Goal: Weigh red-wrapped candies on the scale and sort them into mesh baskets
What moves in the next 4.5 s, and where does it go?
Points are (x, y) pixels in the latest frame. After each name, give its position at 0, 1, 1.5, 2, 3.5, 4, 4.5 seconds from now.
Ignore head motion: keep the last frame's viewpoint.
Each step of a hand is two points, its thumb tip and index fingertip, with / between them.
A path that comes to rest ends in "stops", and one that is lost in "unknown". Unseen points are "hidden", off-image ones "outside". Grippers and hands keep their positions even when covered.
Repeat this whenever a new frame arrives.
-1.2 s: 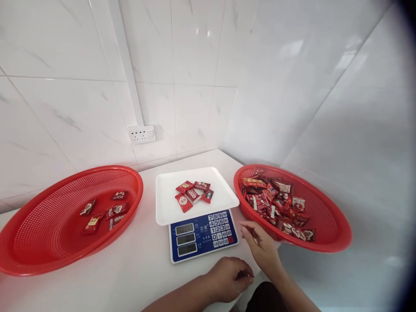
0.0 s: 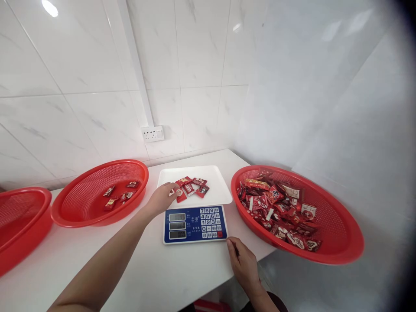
bunch of red-and-white candy packets: (184, 192) (188, 184) hidden hidden (185, 186) stops
left hand: (178, 191)/(180, 190) (208, 186)/(204, 177) (202, 183)/(203, 176) (203, 190)/(203, 177) (205, 303)/(216, 274) (211, 298)/(220, 269) (215, 295)/(222, 266)
right hand: (229, 242)/(225, 242) (228, 243)/(224, 244) (228, 244)/(224, 245) (227, 245)/(224, 245) (228, 246)/(225, 247) (229, 250)/(226, 254) (228, 252)/(226, 259)

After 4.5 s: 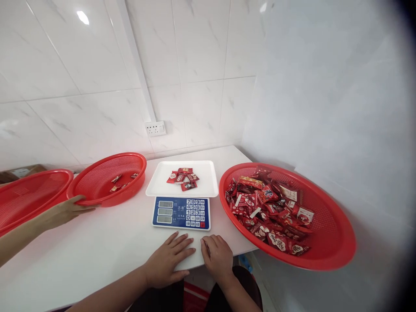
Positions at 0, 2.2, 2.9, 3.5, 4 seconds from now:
bunch of red-and-white candy packets: (177, 178) (177, 178) (172, 178) (134, 167) (112, 201)
red mesh basket: (31, 196) (88, 193) (97, 192) stops
left hand: (185, 273)/(197, 251) (129, 202)/(132, 196) (178, 184)/(181, 179) (141, 169)/(144, 173) unknown
right hand: (204, 240)/(203, 246) (208, 238)/(206, 239) stops

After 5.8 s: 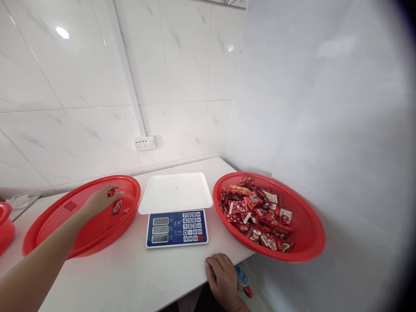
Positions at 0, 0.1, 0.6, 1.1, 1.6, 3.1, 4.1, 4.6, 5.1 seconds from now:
red candy packet with gold print: (112, 192) (113, 195) (116, 210) stops
bunch of dark red candy packets: (110, 193) (122, 215) stops
small orange-red candy: hidden hidden hidden hidden hidden hidden (171, 190) (147, 199) (147, 199)
dark red candy packet with white label: hidden hidden hidden hidden hidden (272, 218) (195, 177) (194, 175) (193, 173)
left hand: (122, 191)/(121, 190) (121, 193)/(118, 189) (187, 266)/(194, 254) (191, 271)/(196, 267) (190, 273)/(195, 272) (190, 269)/(194, 271) (186, 274)/(194, 271) stops
right hand: (209, 262)/(206, 265) (209, 262)/(205, 265) (208, 261)/(205, 263) (212, 259)/(207, 260) (252, 240)/(247, 214) (268, 227)/(262, 215) (180, 184)/(186, 180) (179, 175)/(179, 179) (179, 173)/(179, 175)

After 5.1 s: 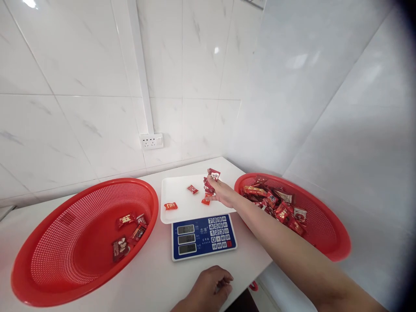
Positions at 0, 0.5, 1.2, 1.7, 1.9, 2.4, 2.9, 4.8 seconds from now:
dark red candy packet with white label: (214, 175) (204, 186) (190, 209) stops
dark red candy packet with white label: (209, 187) (204, 198) (194, 196) stops
right hand: (206, 176)/(203, 177) (208, 174)/(203, 171) (189, 195)/(186, 186) (173, 218)/(169, 211) (171, 218)/(168, 214) (256, 197)/(251, 189) (275, 219)/(270, 208) unknown

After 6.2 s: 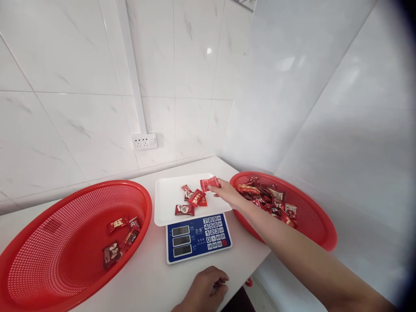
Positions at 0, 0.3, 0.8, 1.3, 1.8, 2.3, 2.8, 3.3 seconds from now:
small orange-red candy: (203, 201) (203, 201) (204, 198) (243, 195) hidden hidden hidden hidden
right hand: (207, 187)/(208, 185) (212, 187)/(213, 178) (202, 202)/(201, 192) (244, 196)/(241, 190) (197, 227)/(192, 214) (177, 202)/(180, 190) (208, 189)/(201, 185) (219, 261)/(223, 278)

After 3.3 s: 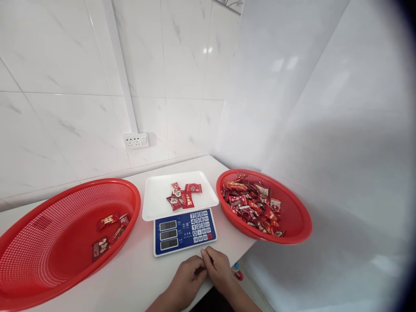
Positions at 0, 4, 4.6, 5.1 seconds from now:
dark red candy packet with white label: (174, 202) (174, 202) (177, 204) (154, 191)
left hand: (205, 273)/(211, 276) (72, 217)/(73, 211) (179, 207)/(183, 204) (152, 185)/(153, 191)
right hand: (202, 252)/(206, 268) (201, 261)/(205, 274) stops

